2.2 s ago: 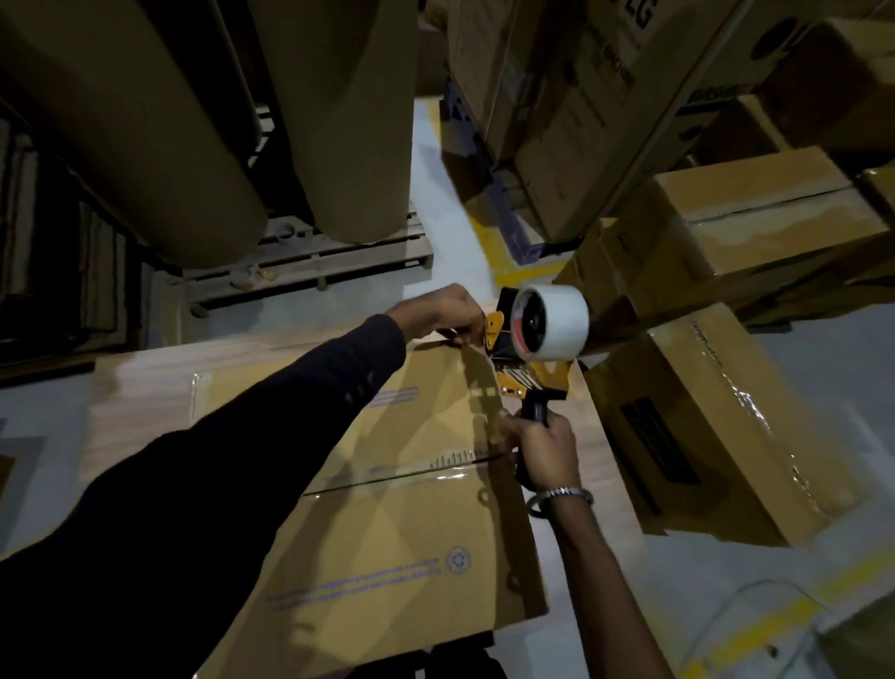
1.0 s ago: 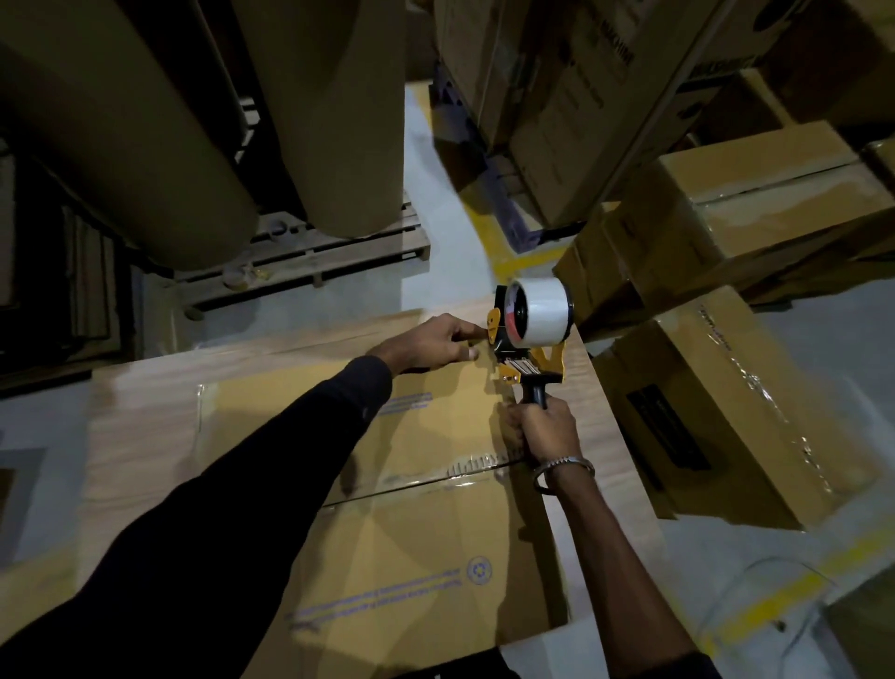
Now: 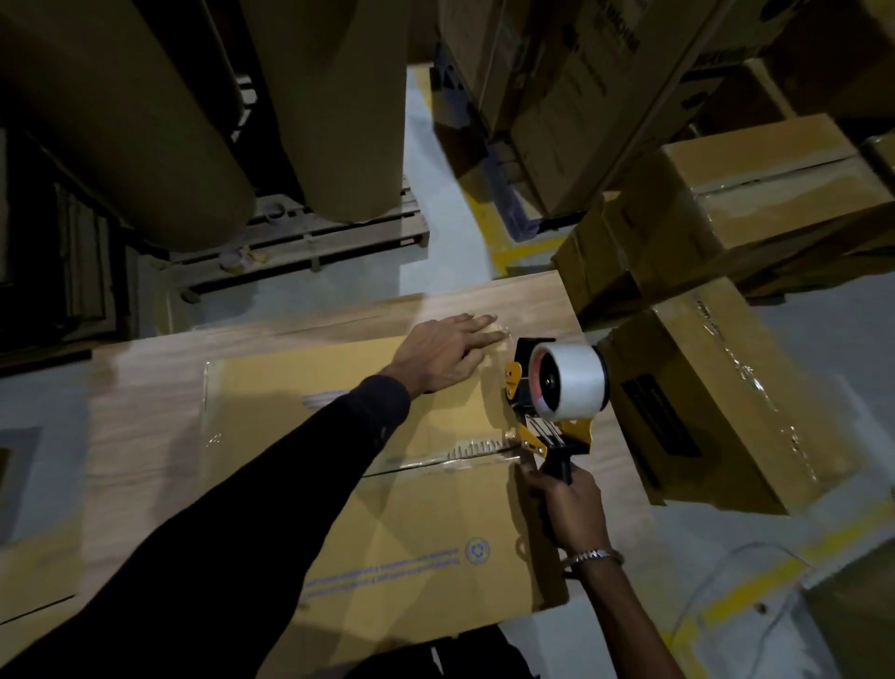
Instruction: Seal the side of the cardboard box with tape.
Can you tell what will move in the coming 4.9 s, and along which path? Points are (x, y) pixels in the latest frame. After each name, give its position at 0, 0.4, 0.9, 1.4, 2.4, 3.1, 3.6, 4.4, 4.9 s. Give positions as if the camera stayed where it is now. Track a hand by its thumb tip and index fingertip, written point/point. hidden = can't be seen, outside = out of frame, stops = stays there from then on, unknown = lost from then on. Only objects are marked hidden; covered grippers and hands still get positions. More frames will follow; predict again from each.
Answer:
yellow and black tape dispenser: (554, 406) (552, 429) (555, 428) (559, 445) (570, 507) (585, 556) (606, 633) (600, 658) outside
taped cardboard box with blue print: (380, 476) (375, 473) (372, 469) (363, 467) (361, 472) (367, 476) (367, 474) (380, 497) (383, 500)
left hand: (484, 346)/(509, 326) (503, 346)/(506, 328) (517, 368)/(520, 334) (515, 384)/(515, 351) (525, 440)/(532, 409) (530, 500)/(539, 457) (527, 494)/(541, 463) (555, 586)/(567, 529) (565, 589)/(568, 525)
right hand: (523, 472)/(531, 489) (525, 494)/(529, 502) (535, 497)/(536, 510) (535, 518)/(537, 525) (543, 579)/(556, 603) (551, 639)/(565, 670) outside outside outside

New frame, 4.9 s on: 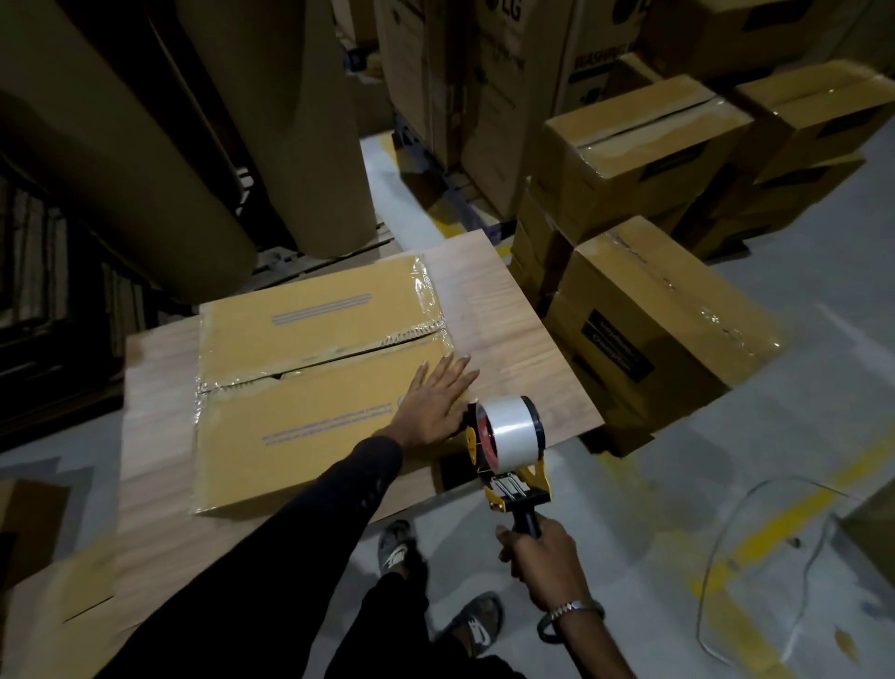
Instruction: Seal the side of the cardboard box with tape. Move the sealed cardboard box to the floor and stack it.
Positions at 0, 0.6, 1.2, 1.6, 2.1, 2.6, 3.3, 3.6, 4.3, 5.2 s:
yellow and black tape dispenser: (509, 459) (510, 458) (516, 494) (545, 408) (519, 381) stops
left hand: (468, 400)/(474, 366) (477, 409)/(474, 366) (488, 419)/(478, 373) (490, 428)/(469, 403) (462, 424)/(444, 372) (420, 400)/(387, 371) (419, 396)/(385, 368) (421, 392)/(384, 367) (389, 382)/(364, 363) (214, 341)/(197, 338)
right hand: (501, 534)/(508, 551) (497, 538)/(498, 543) (491, 567)/(497, 581) (533, 463)/(530, 476) (518, 427)/(545, 424) (454, 394)/(464, 371) (411, 249)/(424, 265) (412, 273)/(431, 266) (439, 350)/(454, 344) (425, 351)/(443, 330)

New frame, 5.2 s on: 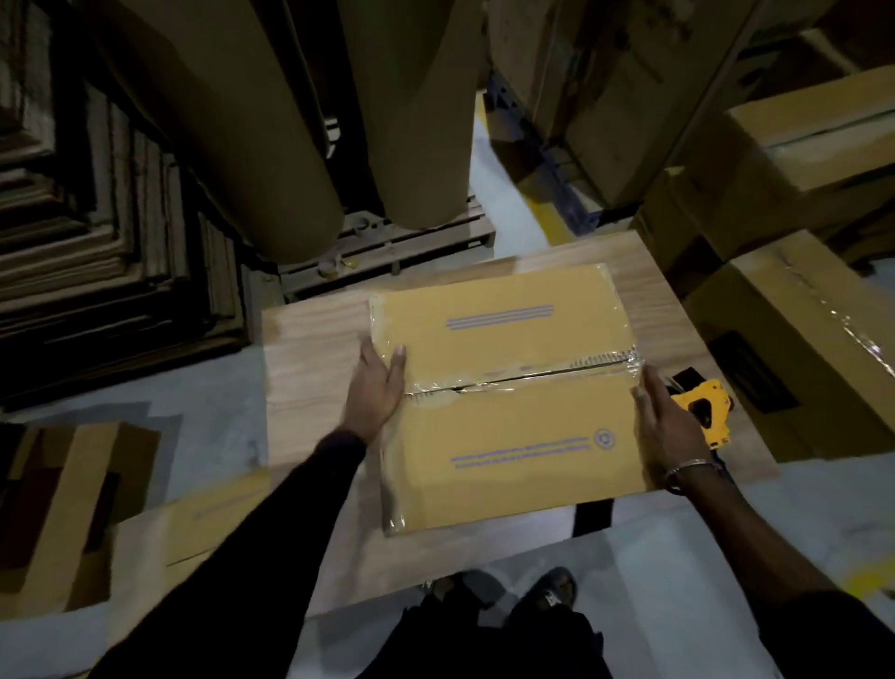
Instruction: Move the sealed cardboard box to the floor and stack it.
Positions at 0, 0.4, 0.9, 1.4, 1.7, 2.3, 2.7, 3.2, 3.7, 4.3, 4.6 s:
taped cardboard box with blue print: (515, 382) (499, 372) (502, 374) (689, 371) outside outside outside outside outside outside outside
left hand: (401, 345)/(372, 335) (405, 284)/(379, 276) (411, 408)/(408, 390) (592, 414)/(567, 370) (850, 424)/(828, 372) outside outside (838, 242)/(832, 218) (853, 241)/(854, 218) (883, 288)/(851, 280) (774, 376)/(767, 362)
right hand: (636, 388)/(646, 363) (634, 387)/(649, 362) (638, 385)/(632, 384) outside/(878, 395) outside outside outside outside outside outside (878, 343)/(879, 320)

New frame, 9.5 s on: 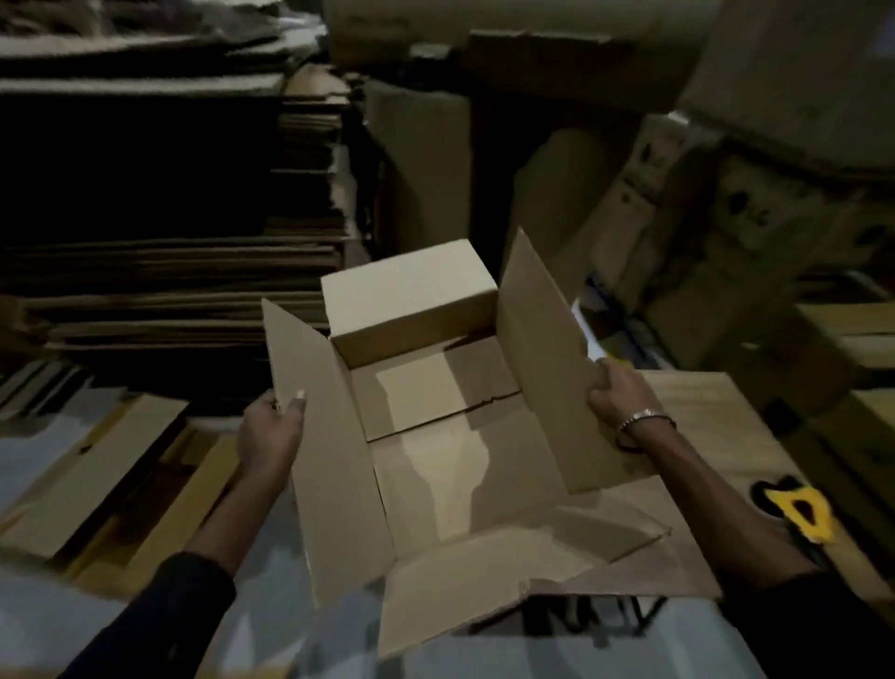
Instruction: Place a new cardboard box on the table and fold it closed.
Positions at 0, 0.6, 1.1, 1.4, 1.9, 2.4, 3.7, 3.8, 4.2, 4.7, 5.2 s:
cardboard box marked R13: (445, 434) (632, 436) (625, 445) (624, 446) (623, 441) (610, 435) (598, 443) (597, 445) (606, 438) (616, 434) (630, 439)
left hand: (307, 391)/(304, 396) (516, 337)/(505, 345) (528, 436)/(515, 438) (592, 569)/(559, 527) (595, 482)/(532, 450) (574, 465)/(501, 423) (562, 460)/(494, 419) (562, 459)/(495, 418) (572, 453)/(503, 417) (521, 430)/(475, 416) (625, 401)/(590, 374)
right hand: (593, 397)/(602, 383) (790, 424)/(789, 414) (771, 409)/(787, 381) (778, 427)/(775, 405) (746, 443)/(738, 428) (676, 424)/(673, 405) (602, 344)/(614, 340) (601, 341)/(617, 334) (635, 341)/(645, 328) (657, 397)/(652, 370) (648, 430)/(642, 401)

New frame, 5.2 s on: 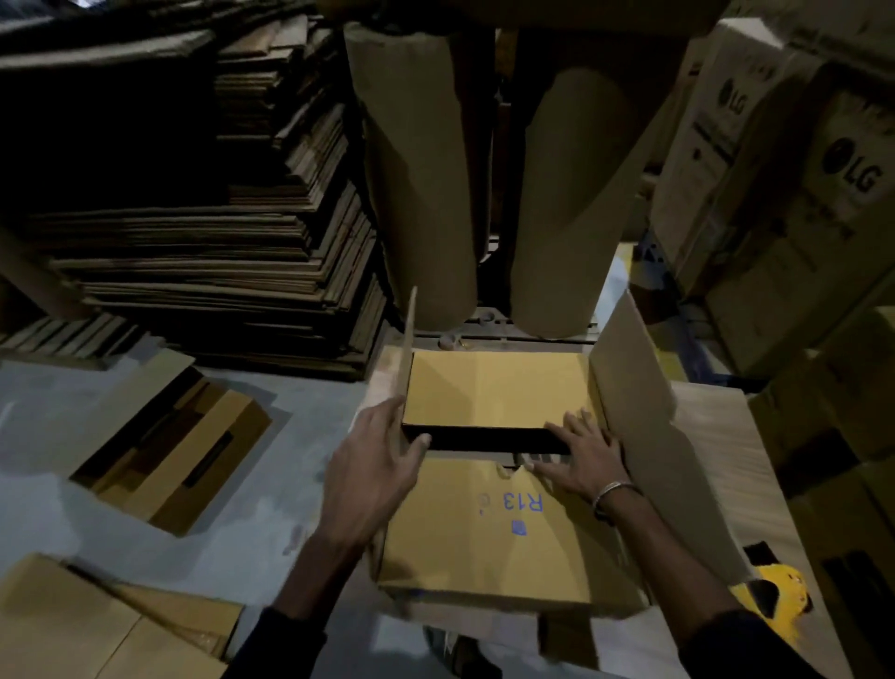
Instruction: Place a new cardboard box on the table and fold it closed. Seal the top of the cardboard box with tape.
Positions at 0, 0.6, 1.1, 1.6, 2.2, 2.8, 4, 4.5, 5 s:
yellow and black tape dispenser: (775, 595) (775, 595) (775, 595) (775, 595) (775, 595) (766, 595) (630, 417) (578, 408) (564, 419)
left hand: (428, 434)/(403, 394) (496, 541)/(492, 499) (496, 540)/(507, 518) (507, 564)/(503, 560) (636, 540)/(602, 551) (748, 565)/(715, 585) (572, 409)/(578, 424) (530, 382)/(539, 420) (510, 425)/(516, 426)
right hand: (528, 462)/(545, 423) (648, 459)/(678, 432) (533, 520)/(538, 491) (531, 528)/(539, 495) (702, 578)/(714, 561) (744, 673)/(770, 674) (652, 499)/(619, 488) (594, 484)/(569, 472) (569, 488)/(557, 487)

